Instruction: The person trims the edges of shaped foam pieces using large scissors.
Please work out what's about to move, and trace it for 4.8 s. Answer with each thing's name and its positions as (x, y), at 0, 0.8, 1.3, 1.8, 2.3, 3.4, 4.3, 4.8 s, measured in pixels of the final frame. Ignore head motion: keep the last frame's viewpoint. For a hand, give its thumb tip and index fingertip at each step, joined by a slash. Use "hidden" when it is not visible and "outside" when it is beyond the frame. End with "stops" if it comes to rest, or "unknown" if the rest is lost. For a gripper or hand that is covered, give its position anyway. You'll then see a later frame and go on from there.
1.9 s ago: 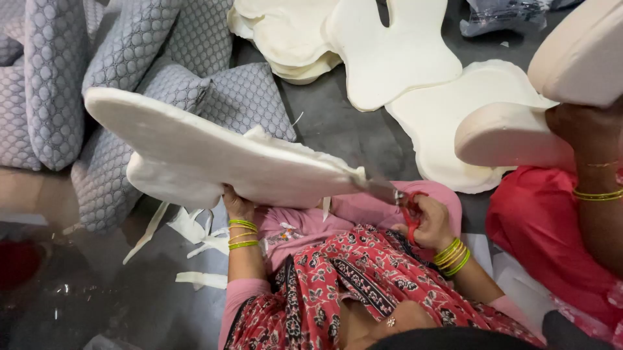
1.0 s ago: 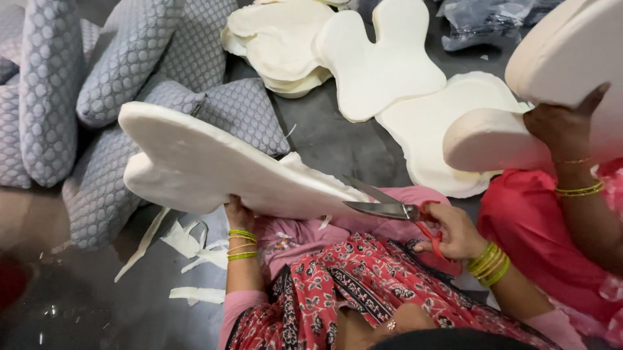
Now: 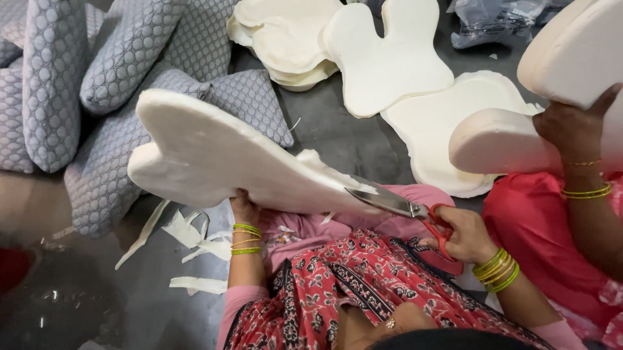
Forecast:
white butterfly-shaped foam piece: (238, 163) (242, 168) (245, 171) (247, 177) (249, 184) (256, 174) (221, 175) (222, 181)
large red-handled scissors: (412, 209) (400, 209) (392, 210) (383, 215) (375, 220) (378, 215) (408, 187) (412, 215)
left hand: (239, 190)/(236, 170) (248, 189)/(243, 173) (250, 191)/(246, 172) (248, 188)/(248, 174) (247, 187)/(246, 172) (257, 192)/(248, 173) (220, 186)/(231, 169) (231, 187)/(242, 171)
right hand: (421, 245)/(438, 222) (410, 242)/(426, 221) (402, 244)/(417, 220) (396, 245)/(409, 224) (383, 250)/(397, 231) (383, 241)/(395, 226) (404, 222)/(411, 211) (415, 246)/(428, 219)

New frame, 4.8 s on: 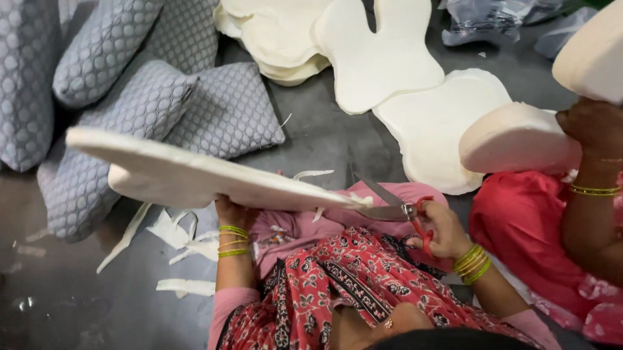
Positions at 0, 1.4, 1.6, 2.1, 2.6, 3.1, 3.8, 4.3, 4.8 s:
white butterfly-shaped foam piece: (209, 177) (279, 174) (263, 218) (286, 216) (317, 207) (309, 201) (302, 206) (302, 205) (297, 212)
large red-handled scissors: (404, 211) (443, 151) (432, 152) (417, 160) (438, 174) (425, 184) (414, 170) (421, 161) (412, 156)
left hand: (219, 183)/(230, 166) (311, 206)/(306, 200) (343, 261)/(332, 234) (376, 195)/(368, 181) (371, 186)/(366, 178) (344, 178)/(337, 169) (338, 180)/(334, 178) (336, 180)/(335, 176) (340, 188)/(334, 181)
right hand: (407, 243)/(420, 215) (401, 185)/(416, 174) (395, 188)/(407, 177) (396, 199)/(407, 184) (435, 210)/(453, 200) (435, 216)/(453, 190) (431, 193)/(448, 175) (439, 184)/(461, 164) (447, 173)/(445, 152)

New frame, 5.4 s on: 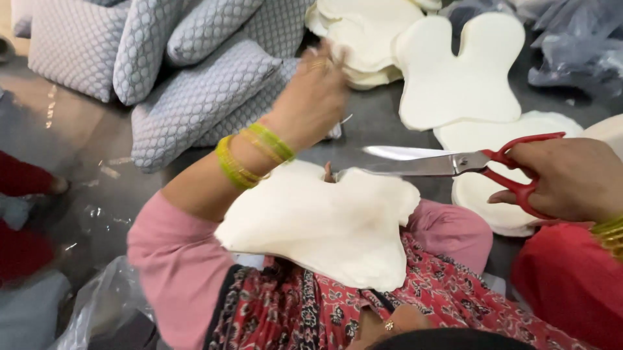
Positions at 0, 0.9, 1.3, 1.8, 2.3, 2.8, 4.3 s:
white butterfly-shaped foam piece: (321, 222) (323, 179) (328, 179) (329, 182) (330, 180) (331, 180) (340, 154)
large red-handled scissors: (465, 162) (455, 167) (441, 176) (437, 177) (439, 178) (450, 176) (459, 181)
left hand: (331, 104)/(336, 81) (325, 183)/(333, 165) (332, 183)/(339, 168) (334, 186)/(344, 171) (335, 186)/(345, 171) (322, 185)/(330, 169) (281, 152)/(270, 139)
right hand: (495, 201)/(512, 165) (469, 204)/(485, 168) (460, 209)/(473, 173) (460, 208)/(471, 178) (472, 193)/(475, 183) (456, 213)/(476, 187) (443, 208)/(444, 205)

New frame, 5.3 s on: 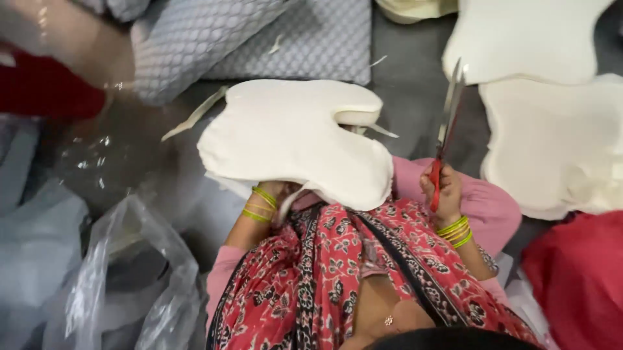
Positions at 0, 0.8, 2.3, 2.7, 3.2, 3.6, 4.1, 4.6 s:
white butterfly-shaped foam piece: (297, 138) (286, 131) (297, 130) (303, 128) (302, 128) (298, 126) (279, 129) (272, 127)
large red-handled scissors: (441, 148) (421, 181) (426, 174) (420, 174) (416, 171) (472, 147) (402, 172) (377, 172)
left hand: (281, 147)/(292, 146) (305, 162)/(299, 147) (328, 158)/(320, 144) (334, 159)/(323, 143) (332, 159)/(323, 144) (312, 153)/(305, 141) (266, 144)/(258, 128) (259, 140)/(253, 128)
right hand: (422, 175)/(428, 171) (440, 196)/(450, 184) (446, 182)/(459, 188) (442, 184)/(454, 186) (432, 183)/(447, 181) (445, 175)/(452, 177) (401, 197)/(422, 180) (383, 185)/(400, 166)

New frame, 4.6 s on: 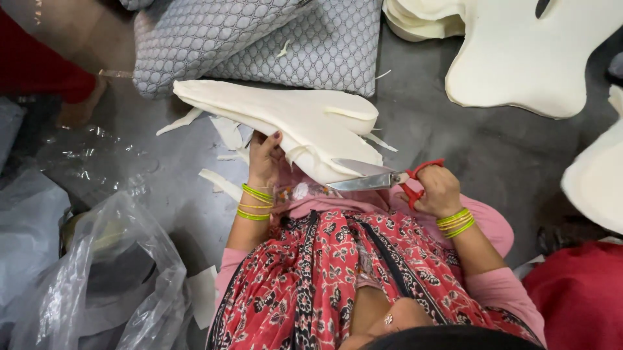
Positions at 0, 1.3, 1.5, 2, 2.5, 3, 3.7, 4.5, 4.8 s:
white butterfly-shaped foam piece: (292, 122) (293, 124) (296, 124) (296, 124) (284, 144) (293, 140) (353, 133) (325, 152) (321, 152)
large red-handled scissors: (393, 179) (401, 179) (404, 179) (424, 170) (372, 166) (402, 164) (482, 166) (423, 175) (410, 173)
left hand: (278, 134)/(272, 121) (283, 133)/(272, 116) (285, 132)/(276, 116) (283, 133)/(273, 117) (293, 203)/(297, 193) (251, 188)/(240, 174) (354, 144)/(371, 116) (292, 154)/(302, 115) (287, 153)/(300, 116)
right hand: (398, 193)/(417, 176) (409, 184)/(425, 184) (407, 188)/(426, 187) (412, 187)/(432, 186) (366, 194)/(368, 187) (388, 185)/(392, 188) (453, 192)/(468, 187) (414, 201)/(437, 176) (404, 197)/(425, 176)

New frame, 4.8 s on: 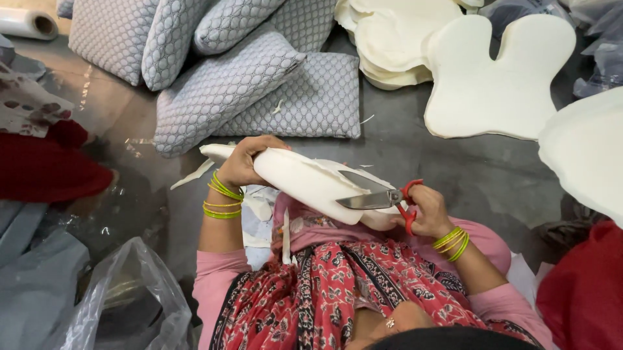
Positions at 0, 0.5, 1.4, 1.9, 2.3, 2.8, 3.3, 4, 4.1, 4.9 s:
white butterfly-shaped foam piece: (307, 182) (309, 183) (321, 187) (323, 188) (320, 188) (303, 182) (277, 184) (265, 193) stops
large red-handled scissors: (393, 197) (391, 199) (405, 198) (413, 200) (412, 192) (406, 192) (368, 181) (341, 186) stops
left hand: (277, 185)/(286, 153) (279, 184)/(289, 151) (308, 192)/(316, 162) (318, 197)/(327, 166) (315, 195)/(323, 164) (264, 192)/(263, 157) (224, 194)/(219, 162) (211, 186)/(210, 167) (213, 185)/(212, 166) (218, 188)/(215, 166)
right hand: (392, 221)/(407, 199) (391, 218)/(405, 206) (403, 224)/(423, 207) (417, 227)/(436, 209) (412, 217)/(431, 205) (403, 224)/(412, 201) (374, 209)/(388, 181) (352, 217)/(363, 188) (351, 217)/(362, 190) (349, 211)/(360, 185)

